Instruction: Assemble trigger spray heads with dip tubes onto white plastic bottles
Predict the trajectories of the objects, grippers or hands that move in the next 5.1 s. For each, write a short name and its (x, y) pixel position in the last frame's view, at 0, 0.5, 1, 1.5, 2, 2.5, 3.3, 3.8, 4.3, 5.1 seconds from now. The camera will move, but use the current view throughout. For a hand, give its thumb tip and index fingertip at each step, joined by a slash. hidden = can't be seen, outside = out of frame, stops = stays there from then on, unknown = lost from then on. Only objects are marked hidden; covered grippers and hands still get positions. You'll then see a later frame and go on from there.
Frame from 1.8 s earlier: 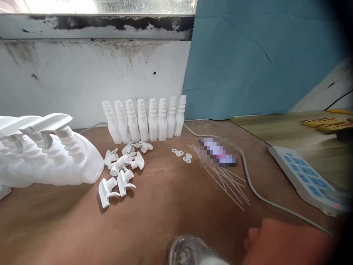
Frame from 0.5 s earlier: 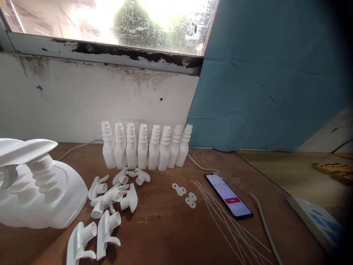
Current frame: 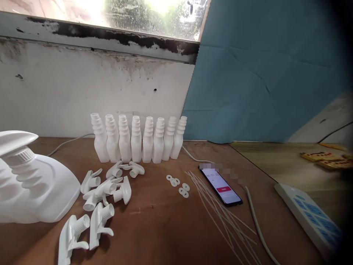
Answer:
white trigger spray head: (99, 223) (99, 223) (99, 222) (138, 236) (155, 229) (152, 230) (153, 230) stops
small white ring gasket: (183, 191) (183, 191) (181, 190) (171, 199) (158, 215) (153, 216) (154, 215) hidden hidden hidden

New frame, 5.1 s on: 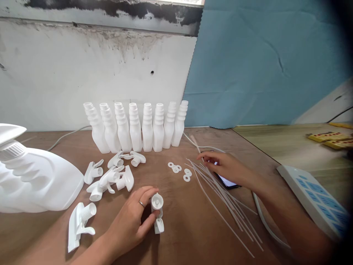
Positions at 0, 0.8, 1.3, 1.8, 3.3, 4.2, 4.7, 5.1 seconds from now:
white trigger spray head: (158, 213) (161, 214) (160, 214) (161, 214) (164, 201) (248, 121) (253, 118) (249, 120)
thin translucent dip tube: hidden (210, 169) (222, 182) (218, 180) (113, 153) (197, 139) (192, 144) (192, 146)
white ribbed-neck plastic bottle: (97, 130) (97, 130) (97, 130) (97, 130) (97, 130) (97, 128) (103, 125) (99, 139)
left hand: (153, 211)/(159, 192) (158, 212)/(164, 199) (158, 211)/(164, 198) (157, 212)/(164, 198) (160, 194)/(162, 190) (102, 136)/(90, 126) (106, 138)/(88, 123) (107, 147)/(101, 138)

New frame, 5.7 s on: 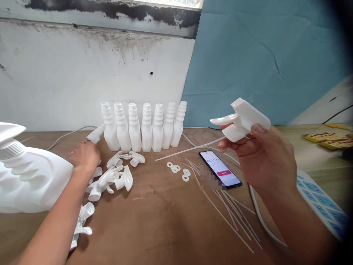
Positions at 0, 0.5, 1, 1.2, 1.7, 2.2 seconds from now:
white trigger spray head: (244, 121) (324, 104) (334, 105) (323, 104) (317, 100) (319, 100)
thin translucent dip tube: (190, 149) (219, 107) (232, 123) (226, 128) stops
white ribbed-neck plastic bottle: (93, 139) (109, 111) (123, 142) (126, 145) (129, 147) (129, 148)
left hand: (94, 145)/(86, 145) (92, 122)/(88, 111) (101, 127)/(97, 136) (104, 129)/(103, 134) (108, 130)/(104, 139) (105, 129)/(102, 139)
right hand: (252, 124)/(236, 120) (346, 112)/(316, 100) outside/(321, 103) outside/(306, 107) (339, 106)/(300, 106) (343, 105)/(300, 107)

